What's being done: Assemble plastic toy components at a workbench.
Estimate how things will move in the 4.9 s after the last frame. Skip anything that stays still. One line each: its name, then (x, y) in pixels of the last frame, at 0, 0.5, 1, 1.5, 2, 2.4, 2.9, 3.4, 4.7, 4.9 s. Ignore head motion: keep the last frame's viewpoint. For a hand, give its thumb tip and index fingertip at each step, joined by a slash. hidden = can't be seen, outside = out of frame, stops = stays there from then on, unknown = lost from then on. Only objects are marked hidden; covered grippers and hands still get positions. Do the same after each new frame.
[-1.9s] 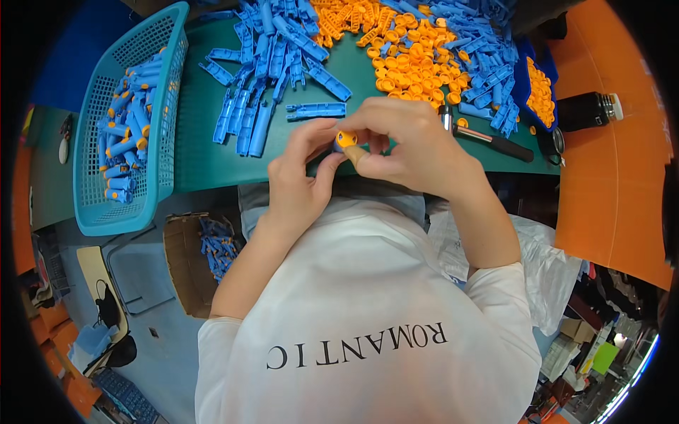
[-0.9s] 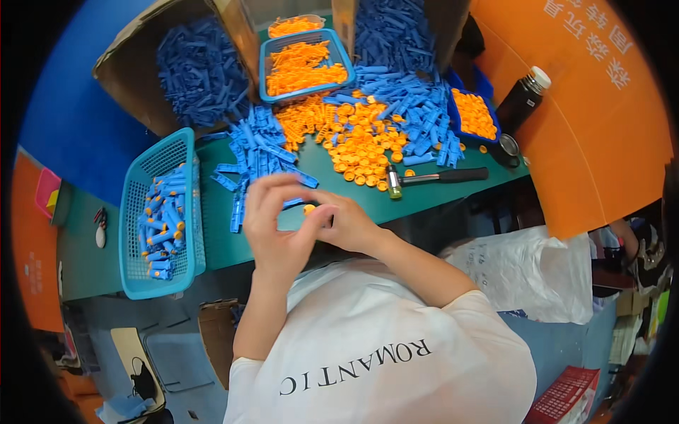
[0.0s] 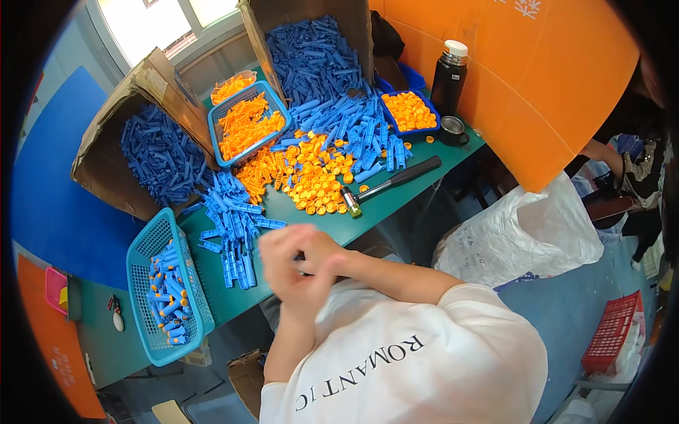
small mallet with black handle: (389, 184) (389, 184) (389, 184) (388, 183) (345, 223) (335, 228) (331, 231) (398, 195) (392, 186) (392, 186)
blue ribbed half-shell: (271, 224) (271, 224) (271, 224) (271, 224) (271, 224) (271, 224) (271, 224) (271, 224) (297, 255) (299, 257)
left hand: (343, 251)/(309, 234) (244, 270)/(221, 253) (299, 262)/(289, 248) (298, 256)/(291, 246) (302, 257)/(293, 247) (305, 261)/(296, 250) (304, 260)/(296, 250) (172, 281)/(154, 270) (296, 265)/(289, 256) (298, 264)/(292, 255)
right hand: (286, 257)/(291, 251) (287, 264)/(292, 255) (294, 266)/(295, 257) (395, 191)/(389, 178) (363, 218)/(334, 210) (364, 237)/(312, 228) (362, 230)/(323, 225) (401, 200)/(392, 192) (304, 239)/(296, 236) (282, 219)/(279, 217)

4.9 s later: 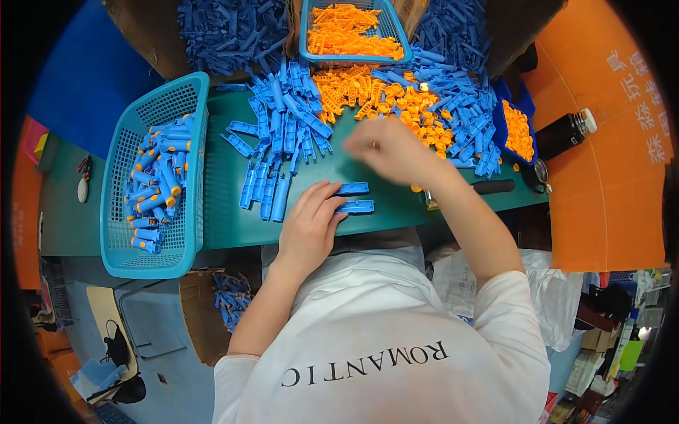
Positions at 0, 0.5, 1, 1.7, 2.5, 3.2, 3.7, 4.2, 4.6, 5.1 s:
blue ribbed half-shell: (351, 208) (354, 211) (360, 217) (356, 217) (356, 217) (357, 225) (357, 228) (363, 224) (364, 213) (359, 213)
orange zigzag insert: hidden hidden (357, 164) (362, 193) (363, 239) (360, 224) (356, 225) (355, 226) (360, 215) (355, 214)
left hand: (342, 213)/(341, 201) (345, 219)/(347, 207) (349, 225)/(349, 214) (353, 223)/(341, 186) (356, 257)/(345, 239) (347, 239)/(339, 223) (343, 235)/(340, 221) (339, 234)/(352, 224) (345, 225)/(351, 213) (343, 227)/(345, 211)
right hand: (351, 154)/(347, 148) (335, 116)/(338, 108) (361, 171)/(354, 160) (377, 185)/(366, 176) (380, 250)/(374, 239) (373, 230)/(369, 219) (368, 233)/(361, 226) (366, 243)/(357, 220) (414, 174)/(415, 164) (451, 168)/(452, 156)

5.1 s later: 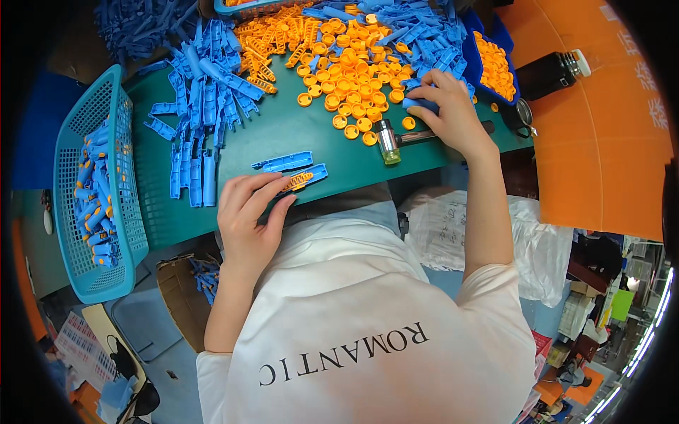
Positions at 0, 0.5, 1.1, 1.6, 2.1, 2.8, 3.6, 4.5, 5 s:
blue ribbed half-shell: (303, 178) (299, 181) (299, 181) (299, 191) (303, 190) (303, 187) (302, 188) (316, 241) (332, 278)
orange zigzag insert: (299, 180) (293, 182) (293, 182) (281, 191) (302, 192) (302, 189) hidden (315, 236) hidden
smooth blue cover shell: (419, 104) (418, 85) (317, 189) (299, 184) (301, 182) (303, 179) (300, 180) (318, 231) (331, 268)
left hand: (288, 197)/(285, 180) (292, 190)/(287, 167) (283, 212)/(274, 192) (286, 199)/(273, 181) (286, 200)/(291, 179) (284, 201)/(292, 176) (297, 195)/(297, 171) (301, 228)/(296, 239) (309, 290)/(301, 285)
right hand: (415, 110)/(414, 96) (421, 90)/(427, 86) (350, 192)/(340, 175) (335, 187)/(322, 176) (335, 187)/(320, 178) (334, 181)/(324, 175) (327, 181)/(313, 167) (318, 247)/(305, 233) (328, 284)/(314, 268)

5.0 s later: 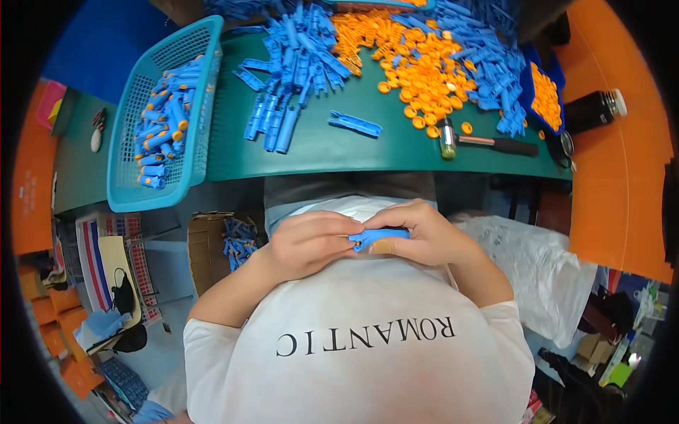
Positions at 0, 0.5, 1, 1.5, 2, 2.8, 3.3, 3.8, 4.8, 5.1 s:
blue ribbed half-shell: (379, 242) (373, 245) (373, 224) (354, 176) (355, 148) (362, 157) (359, 158) (358, 157) (209, 136) hidden
smooth blue cover shell: (380, 234) (374, 238) (375, 220) (354, 168) (355, 142) (364, 152) (359, 155) (356, 153) (212, 131) hidden
round orange cap: (418, 123) (418, 123) (418, 123) (420, 124) (396, 143) (380, 146) (366, 152) (363, 152) (211, 120) hidden
left hand: (353, 251)/(349, 241) (342, 262)/(343, 245) (359, 221)/(364, 204) (358, 187)/(358, 163) (359, 155)/(358, 134) (362, 163)/(363, 142) (360, 165)/(364, 142) (361, 162)/(361, 142) (269, 135)/(256, 116) (331, 131)/(343, 107)
right hand: (372, 249)/(362, 233) (380, 252)/(375, 229) (373, 227)/(375, 208) (420, 136)/(425, 126) (401, 153)/(398, 144) (389, 153)/(384, 136) (371, 163)/(366, 142) (486, 150)/(481, 139) (481, 153)/(471, 127) (466, 158)/(463, 140)

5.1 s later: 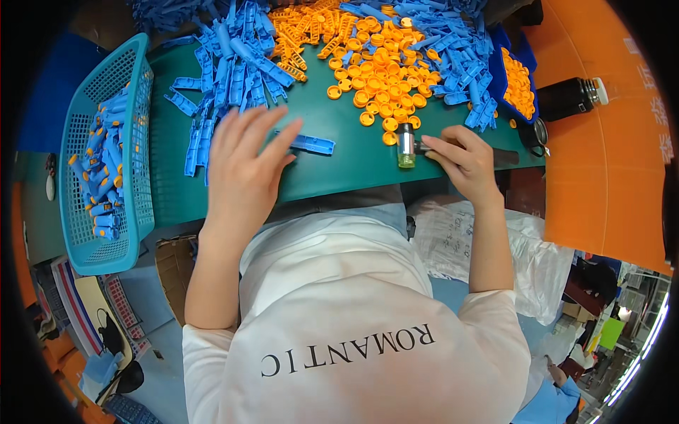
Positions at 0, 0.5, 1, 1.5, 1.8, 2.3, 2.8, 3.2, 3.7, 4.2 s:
blue ribbed half-shell: (308, 143) (321, 156) (312, 161) (312, 161) (311, 166) (309, 167) (327, 163) (320, 159) stops
orange zigzag insert: hidden hidden (303, 122) (317, 205) (313, 161) (310, 164) (313, 162) stops
smooth blue cover shell: hidden hidden hidden hidden hidden hidden hidden (447, 96) (366, 95) (323, 178)
left hand: (276, 151)/(286, 123) (307, 173)/(308, 153) (297, 157)/(286, 126) (308, 218)/(310, 191) (302, 179)/(298, 147) (301, 175)/(300, 155) (299, 176)/(305, 164) (300, 173)/(306, 155) (306, 161)/(300, 131) (301, 190)/(302, 162)
right hand: (431, 156)/(427, 139) (324, 83)/(323, 69) (311, 134)/(308, 123) (336, 210)/(324, 196) (332, 168)/(325, 158) (328, 171)/(319, 164) (327, 199)/(306, 159) (450, 103)/(446, 88) (372, 96)/(360, 81) (337, 173)/(326, 158)

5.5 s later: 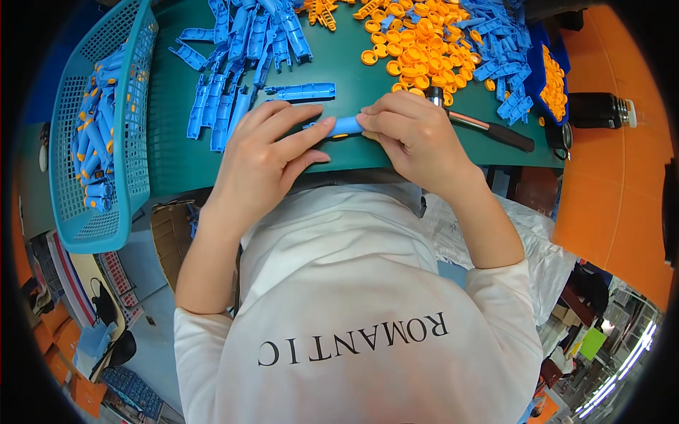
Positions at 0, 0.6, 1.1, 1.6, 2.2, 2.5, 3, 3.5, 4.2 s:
small mallet with black handle: (480, 125) (476, 122) (419, 136) (445, 136) stops
blue ribbed half-shell: (339, 135) (341, 128) (340, 132) (337, 131) (370, 236) (375, 260) (371, 266) (362, 224) (326, 139)
smooth blue cover shell: (342, 125) (344, 120) (341, 125) (338, 121) (372, 229) (378, 254) (374, 261) (367, 219) (327, 132)
left hand: (319, 148)/(331, 121) (316, 140)/(331, 120) (312, 140)/(319, 100) (298, 150)/(291, 138) (325, 232)/(339, 232) (337, 271)/(343, 259) (333, 265)/(344, 265) (347, 225)/(355, 198) (329, 150)/(324, 126)
right hand: (371, 132)/(364, 125) (474, 126)/(476, 113) (423, 150)/(420, 131) (437, 137)/(435, 119) (367, 247)/(360, 218) (369, 280)/(357, 244) (365, 275)/(357, 252) (366, 228)/(366, 208) (412, 110)/(420, 104)

